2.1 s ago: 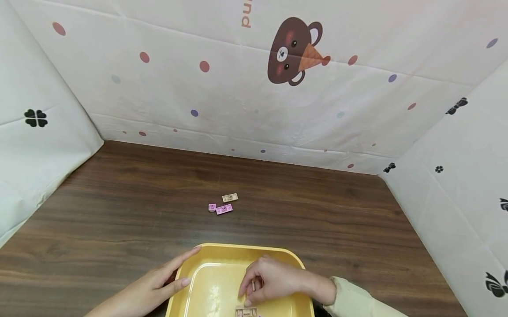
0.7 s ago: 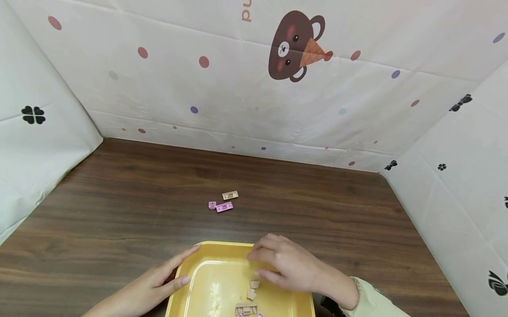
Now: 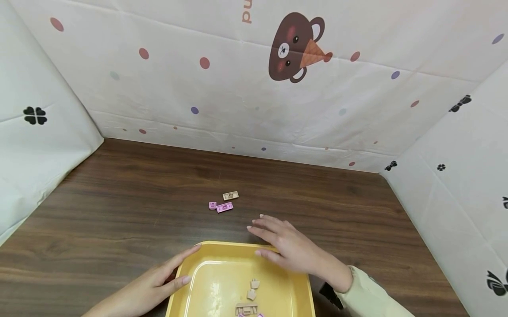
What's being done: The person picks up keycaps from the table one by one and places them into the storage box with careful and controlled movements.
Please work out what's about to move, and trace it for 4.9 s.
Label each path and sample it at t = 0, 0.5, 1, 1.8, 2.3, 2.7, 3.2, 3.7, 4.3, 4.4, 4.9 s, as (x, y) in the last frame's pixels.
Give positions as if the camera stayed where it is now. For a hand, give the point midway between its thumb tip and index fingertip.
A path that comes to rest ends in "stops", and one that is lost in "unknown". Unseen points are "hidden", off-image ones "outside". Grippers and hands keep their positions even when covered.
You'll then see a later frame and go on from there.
right hand: (252, 243) (251, 232) (251, 223) (248, 213) (245, 203) (241, 196) (239, 190) (240, 185) (235, 190) (235, 191) (234, 196)

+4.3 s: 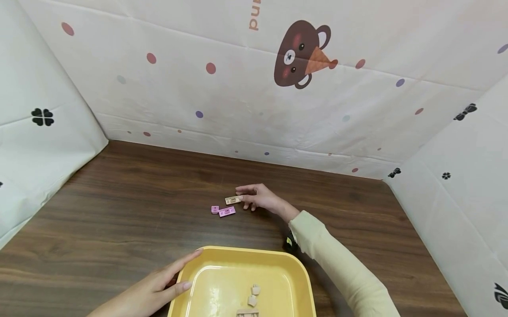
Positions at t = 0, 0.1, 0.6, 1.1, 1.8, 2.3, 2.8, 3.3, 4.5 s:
long beige keycap: (233, 200) (233, 200) (234, 201) (233, 200) (231, 200) (230, 201) (233, 202) (240, 201) (255, 211)
right hand: (238, 194) (238, 195) (237, 201) (239, 202) (234, 203) (236, 204) (238, 204) (244, 203) (262, 213)

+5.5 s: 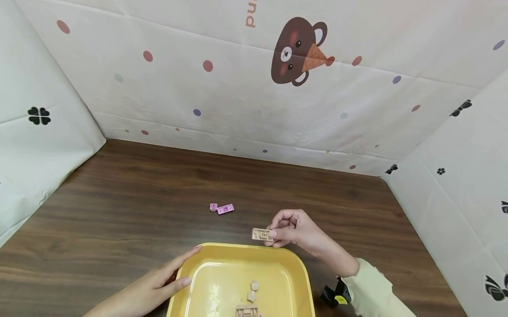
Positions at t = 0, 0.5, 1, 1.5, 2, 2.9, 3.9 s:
long beige keycap: (263, 234) (255, 266) (243, 291) (239, 294) stops
right hand: (273, 236) (267, 267) (251, 293) (246, 295) (244, 295) (254, 297) (247, 248)

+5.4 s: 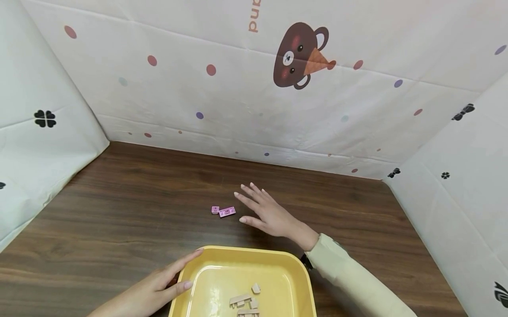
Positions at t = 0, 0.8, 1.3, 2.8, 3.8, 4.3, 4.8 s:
long pink keycap: (227, 211) (227, 211) (227, 211) (227, 212) (235, 207) (246, 201) (254, 202)
right hand: (238, 207) (236, 191) (236, 192) (230, 214) (240, 209) (250, 204) (258, 205)

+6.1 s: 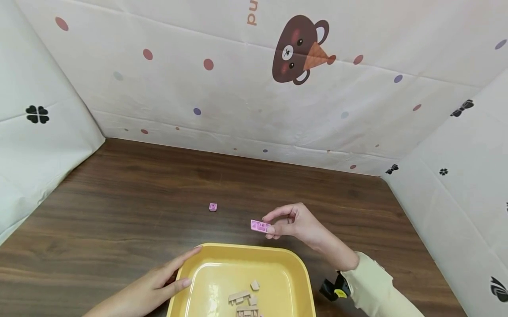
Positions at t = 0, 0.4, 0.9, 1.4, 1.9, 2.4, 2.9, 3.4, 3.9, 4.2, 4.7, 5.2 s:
long pink keycap: (262, 226) (263, 236) (263, 248) (260, 266) (250, 280) (245, 284) stops
right hand: (267, 228) (269, 239) (270, 251) (267, 269) (256, 285) (250, 289) (248, 287) (251, 289) (252, 267) (248, 261) (244, 251) (240, 236)

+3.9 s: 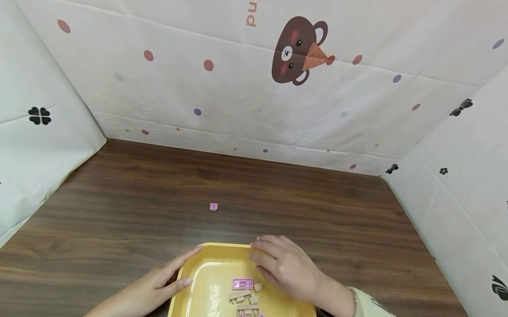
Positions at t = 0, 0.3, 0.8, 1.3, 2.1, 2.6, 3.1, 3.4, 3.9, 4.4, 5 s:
right hand: (253, 266) (248, 260) (245, 251) (241, 235) unknown

